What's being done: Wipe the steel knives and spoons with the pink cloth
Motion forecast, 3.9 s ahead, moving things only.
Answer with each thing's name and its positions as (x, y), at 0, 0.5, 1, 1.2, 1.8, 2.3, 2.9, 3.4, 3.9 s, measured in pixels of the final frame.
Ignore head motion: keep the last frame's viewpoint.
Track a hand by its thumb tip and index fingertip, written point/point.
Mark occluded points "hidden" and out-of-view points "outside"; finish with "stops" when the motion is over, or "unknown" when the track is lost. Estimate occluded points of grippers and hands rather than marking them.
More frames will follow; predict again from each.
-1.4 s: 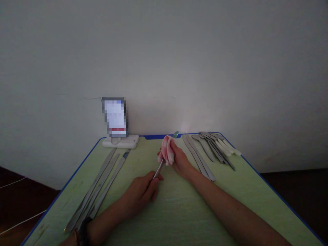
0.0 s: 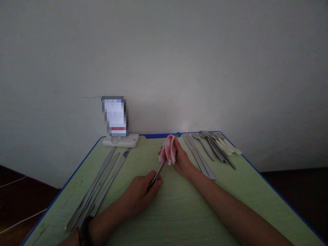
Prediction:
pink cloth: (168, 150) (170, 149) (169, 150) (168, 150) (169, 150) (169, 151) (170, 149) (179, 145) (169, 150)
right hand: (175, 135)/(162, 149) (176, 135)/(166, 149) (173, 136)/(165, 147) (172, 137)/(165, 150) (175, 135)/(166, 145) (172, 137)/(167, 152) (173, 136)/(167, 144) (186, 132)/(177, 143) (179, 136)/(167, 151)

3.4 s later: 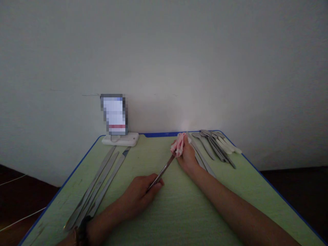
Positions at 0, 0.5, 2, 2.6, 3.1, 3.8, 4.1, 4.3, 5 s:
steel table knife: (168, 163) (164, 161) (163, 162) (166, 161) (167, 151) (162, 146) (163, 146) (163, 145) (165, 151)
pink cloth: (179, 144) (169, 149) (169, 151) (170, 152) (165, 158) (160, 164) (160, 164) (160, 164) (163, 158)
left hand: (161, 183)/(161, 190) (160, 179)/(159, 186) (158, 179)/(152, 190) (162, 184)/(154, 191) (161, 178)/(152, 187) (160, 173)/(157, 183) (160, 172)/(156, 185) (157, 167)/(157, 179) (156, 167)/(154, 180)
right hand: (186, 131)/(177, 142) (179, 135)/(167, 149) (173, 137)/(165, 149) (171, 140)/(166, 148) (164, 144)/(160, 154) (153, 156)/(153, 161) (154, 154)/(153, 160) (154, 153)/(152, 156) (163, 144)/(159, 156)

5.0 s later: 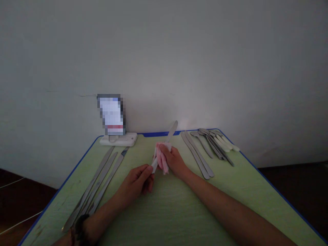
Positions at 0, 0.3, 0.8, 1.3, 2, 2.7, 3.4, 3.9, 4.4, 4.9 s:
steel table knife: (163, 150) (162, 147) (161, 154) (161, 155) (162, 159) (161, 152) (160, 155) (160, 160) (163, 166) (158, 168)
pink cloth: (161, 157) (159, 160) (163, 157) (161, 159) (166, 152) (160, 161) (160, 161) (161, 160) (165, 155) (161, 160)
left hand: (154, 166)/(153, 179) (157, 168)/(151, 182) (156, 171)/(153, 180) (156, 173)/(153, 180) (154, 178)/(152, 186) (154, 175)/(153, 183) (156, 179)/(154, 185) (155, 180)/(153, 186) (156, 183)/(153, 189) (157, 181)/(152, 193)
right hand: (160, 143)/(157, 155) (155, 148)/(156, 156) (162, 142)/(160, 154) (160, 144)/(159, 154) (168, 138)/(164, 152) (156, 148)/(156, 155) (158, 145)/(158, 160) (160, 144)/(158, 160) (168, 140)/(162, 152) (163, 144)/(159, 156)

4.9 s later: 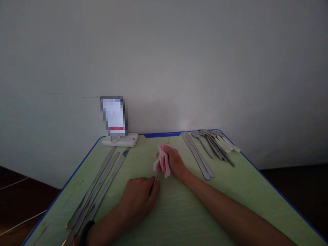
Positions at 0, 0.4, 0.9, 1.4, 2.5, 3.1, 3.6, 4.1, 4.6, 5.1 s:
pink cloth: (162, 160) (161, 163) (168, 155) (165, 158) (169, 154) (163, 162) (166, 155) stops
right hand: (164, 145)/(160, 157) (159, 149)/(159, 161) (169, 140)/(165, 150) (166, 143)/(164, 154) (171, 140)/(166, 149) (163, 146)/(162, 157) (167, 142)/(163, 152) (165, 145)/(164, 155) stops

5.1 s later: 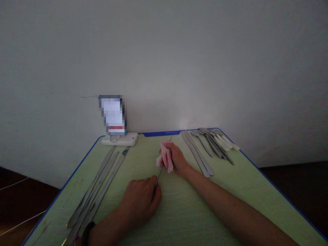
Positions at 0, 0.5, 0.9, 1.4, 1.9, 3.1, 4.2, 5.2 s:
pink cloth: (165, 156) (172, 150) (173, 148) (169, 149) stops
right hand: (165, 144)/(163, 152) (174, 137)/(171, 144) (176, 134)/(172, 143) (171, 134)/(166, 146) (169, 135)/(165, 147) (174, 135)/(170, 144) (172, 136)/(169, 143) (171, 135)/(167, 145)

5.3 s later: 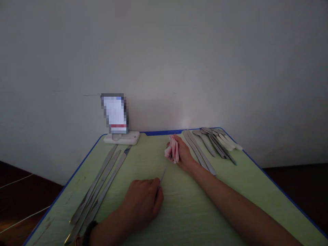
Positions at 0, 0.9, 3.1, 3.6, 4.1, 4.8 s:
steel table knife: (166, 169) (161, 168) (164, 173) (161, 169) (169, 162) (167, 149)
pink cloth: (172, 149) (165, 156) (172, 146) (167, 151) (172, 146) (164, 156)
left hand: (160, 186)/(158, 194) (158, 184)/(157, 190) (163, 189)/(153, 202) (163, 184)/(155, 194) (163, 182)/(159, 195) (161, 175)/(160, 186)
right hand: (174, 134)/(170, 143) (161, 143)/(162, 158) (175, 130)/(169, 141) (168, 136)/(163, 148) (175, 131)/(170, 145) (165, 140)/(162, 157)

